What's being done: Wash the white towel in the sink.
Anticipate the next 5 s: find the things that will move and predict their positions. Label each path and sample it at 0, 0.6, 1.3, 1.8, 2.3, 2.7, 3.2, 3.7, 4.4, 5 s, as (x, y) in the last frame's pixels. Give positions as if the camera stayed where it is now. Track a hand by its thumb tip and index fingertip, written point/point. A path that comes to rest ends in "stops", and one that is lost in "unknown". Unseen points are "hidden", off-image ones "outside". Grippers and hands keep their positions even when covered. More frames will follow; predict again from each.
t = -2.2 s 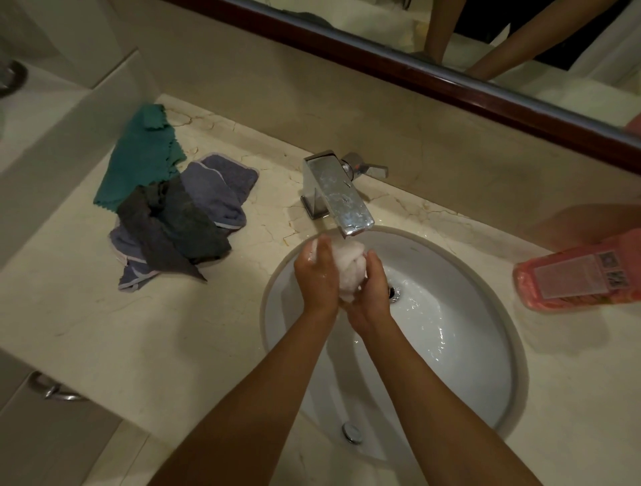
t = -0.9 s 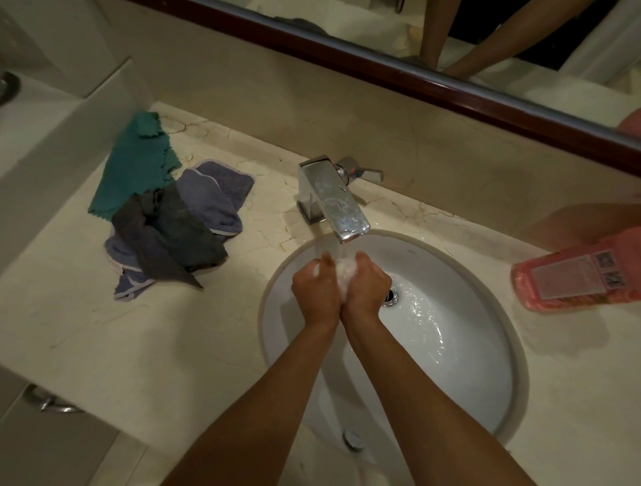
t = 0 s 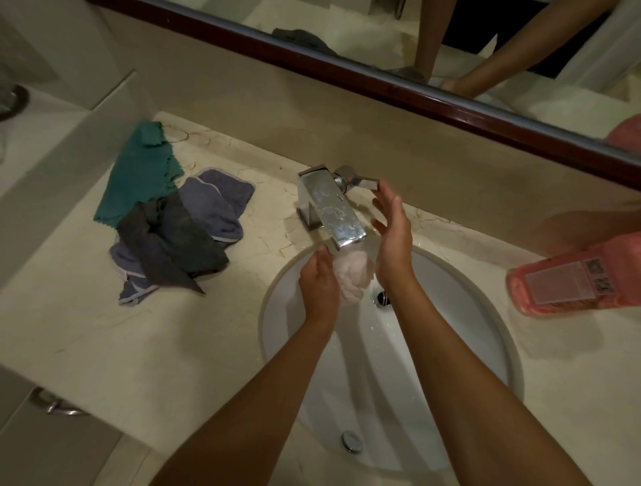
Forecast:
white towel: (352, 274) (368, 298) (459, 347) (483, 321) (614, 335) (635, 357) (623, 380) (534, 330) outside (633, 304)
left hand: (320, 250)/(337, 258) (337, 271)/(357, 281) (472, 307)/(449, 322) (509, 309)/(478, 277) (617, 265)/(565, 268) outside/(604, 259) (640, 236)/(467, 232) (640, 171)/(632, 199) (638, 243)/outside outside
right hand: (396, 197)/(377, 181) (389, 260)/(372, 257) (515, 322)/(483, 326) (513, 330)/(507, 349) outside outside outside outside outside outside/(591, 245)

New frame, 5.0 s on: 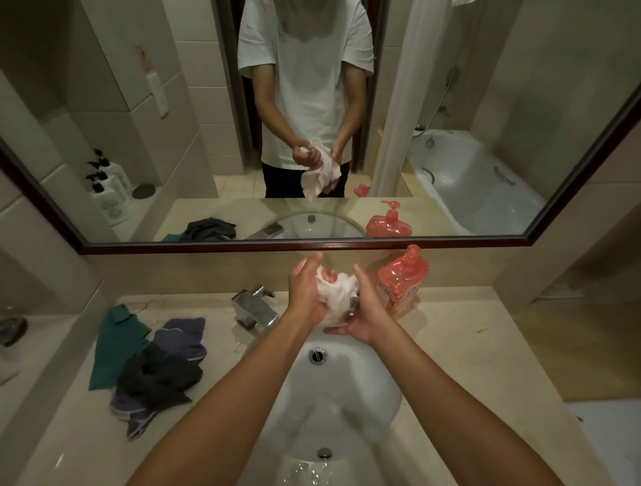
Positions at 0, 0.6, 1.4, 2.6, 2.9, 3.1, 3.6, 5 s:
left hand: (323, 257)/(322, 266) (334, 273)/(344, 274) (329, 280)/(336, 299) (327, 288)/(326, 294) (337, 288)/(338, 280) (323, 277)/(334, 295) (318, 294)/(320, 297) (330, 273)/(342, 283)
right hand: (348, 266)/(326, 283) (347, 274)/(341, 286) (345, 280)/(343, 290) (345, 286)/(323, 291) (338, 269)/(323, 283) (329, 280)/(322, 290) (334, 293)/(335, 297) (353, 277)/(346, 287)

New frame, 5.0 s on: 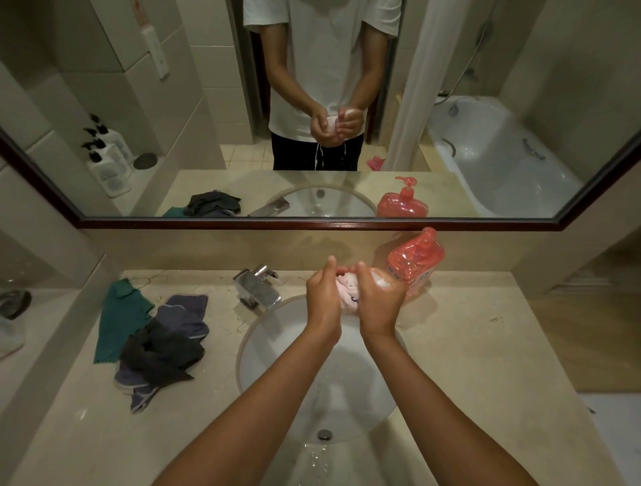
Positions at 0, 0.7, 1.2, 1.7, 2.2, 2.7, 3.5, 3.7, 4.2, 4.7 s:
white towel: (349, 291) (357, 277) (356, 291) (353, 272) (349, 272) (351, 276) (346, 282) (344, 284) (338, 295) (338, 285)
left hand: (335, 259)/(348, 270) (337, 253)/(347, 286) (339, 262)/(348, 282) (349, 273)/(341, 253) (342, 245)/(342, 257) (331, 250)/(331, 281) (341, 256)/(342, 277) (340, 254)/(342, 277) (331, 267)/(337, 289) (323, 255)/(330, 285)
right hand: (359, 264)/(351, 276) (367, 263)/(362, 273) (367, 257)/(358, 275) (361, 238)/(336, 259) (344, 238)/(329, 257) (356, 256)/(351, 271) (357, 255)/(359, 280) (356, 257)/(358, 281) (349, 268)/(349, 289) (343, 264)/(342, 277)

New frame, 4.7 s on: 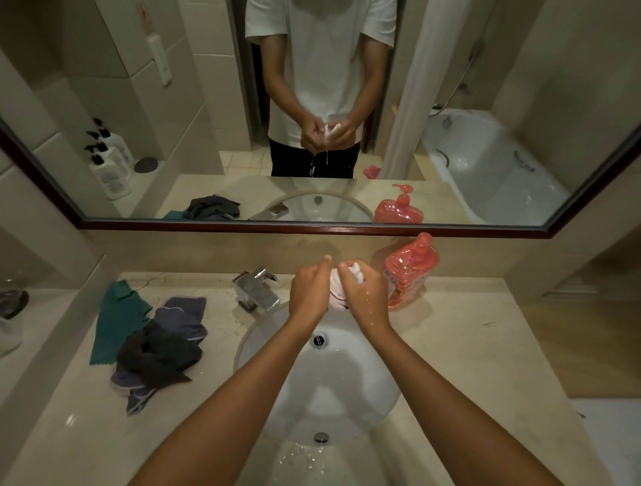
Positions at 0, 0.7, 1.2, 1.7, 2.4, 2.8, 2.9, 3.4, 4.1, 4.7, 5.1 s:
white towel: (339, 286) (339, 286) (341, 284) (337, 264) (345, 261) (375, 254) (375, 258) (347, 262) (315, 257) (349, 250) (322, 249)
left hand: (324, 257)/(331, 286) (321, 261)/(324, 290) (330, 259)/(335, 277) (321, 229)/(328, 249) (338, 250)/(336, 242) (363, 239)/(367, 243) (361, 244)/(357, 255) (335, 201)/(336, 217) (324, 183)/(323, 205) (309, 227)/(299, 241) (277, 184)/(277, 188)
right hand: (343, 265)/(342, 278) (354, 267)/(356, 286) (353, 256)/(348, 274) (346, 242)/(339, 260) (362, 224)/(355, 241) (382, 183)/(362, 181) (390, 176)/(371, 174) (378, 207)/(377, 211) (346, 227)/(344, 242) (412, 177)/(402, 186) (403, 200)/(438, 222)

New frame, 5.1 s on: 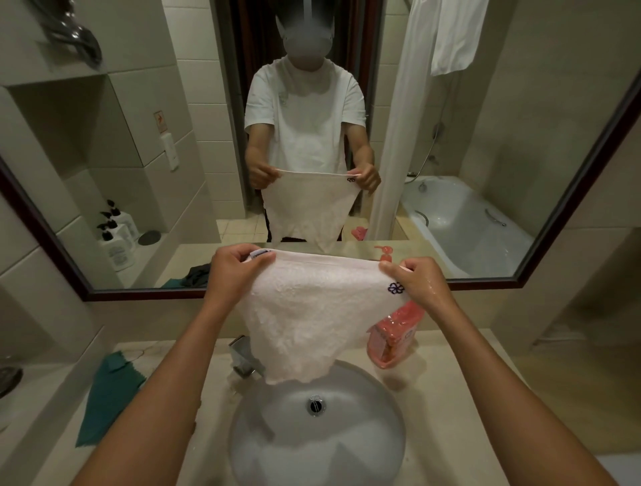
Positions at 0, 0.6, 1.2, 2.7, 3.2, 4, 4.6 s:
white towel: (312, 309) (323, 323) (326, 338) (322, 318) (323, 312) (326, 315) (333, 307)
left hand: (272, 255)/(272, 258) (279, 271)/(283, 275) (319, 288)/(327, 291) (300, 278)/(301, 270) (294, 255)/(295, 242) (311, 270)/(324, 270) (297, 266)/(328, 282)
right hand: (379, 263)/(408, 280) (375, 281)/(373, 281) (331, 290)/(330, 292) (344, 274)/(345, 275) (341, 264)/(337, 265) (362, 279)/(320, 309) (350, 270)/(337, 277)

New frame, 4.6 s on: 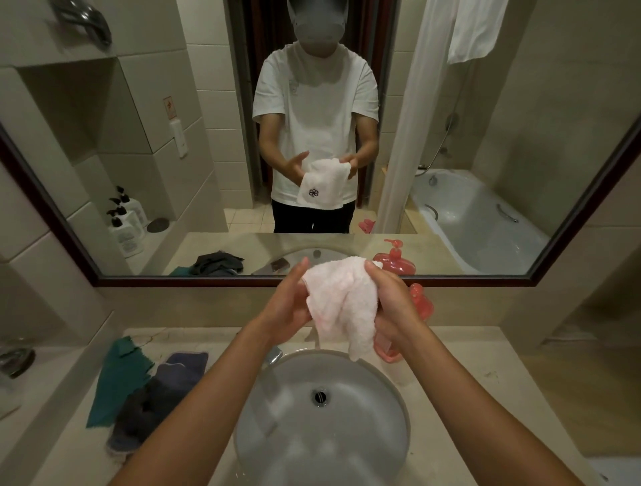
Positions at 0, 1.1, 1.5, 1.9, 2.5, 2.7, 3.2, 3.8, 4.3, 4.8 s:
white towel: (344, 301) (337, 306) (339, 304) (340, 304) (339, 305) (340, 307) (338, 301) (333, 300) (329, 293) (333, 297)
left hand: (308, 258)/(338, 275) (310, 276)/(317, 273) (313, 273)/(321, 287) (309, 276)/(316, 284) (313, 292)/(313, 271) (308, 285)/(311, 271) (308, 262)/(310, 262) (329, 289)/(334, 287) (309, 280)/(307, 271) (307, 271)/(314, 269)
right hand: (361, 264)/(348, 270) (365, 269)/(361, 279) (360, 269)/(359, 266) (366, 272)/(374, 252) (362, 297)/(366, 266) (362, 297)/(369, 285) (363, 268)/(354, 266) (348, 290)/(336, 301) (359, 293)/(356, 277) (358, 279)/(348, 278)

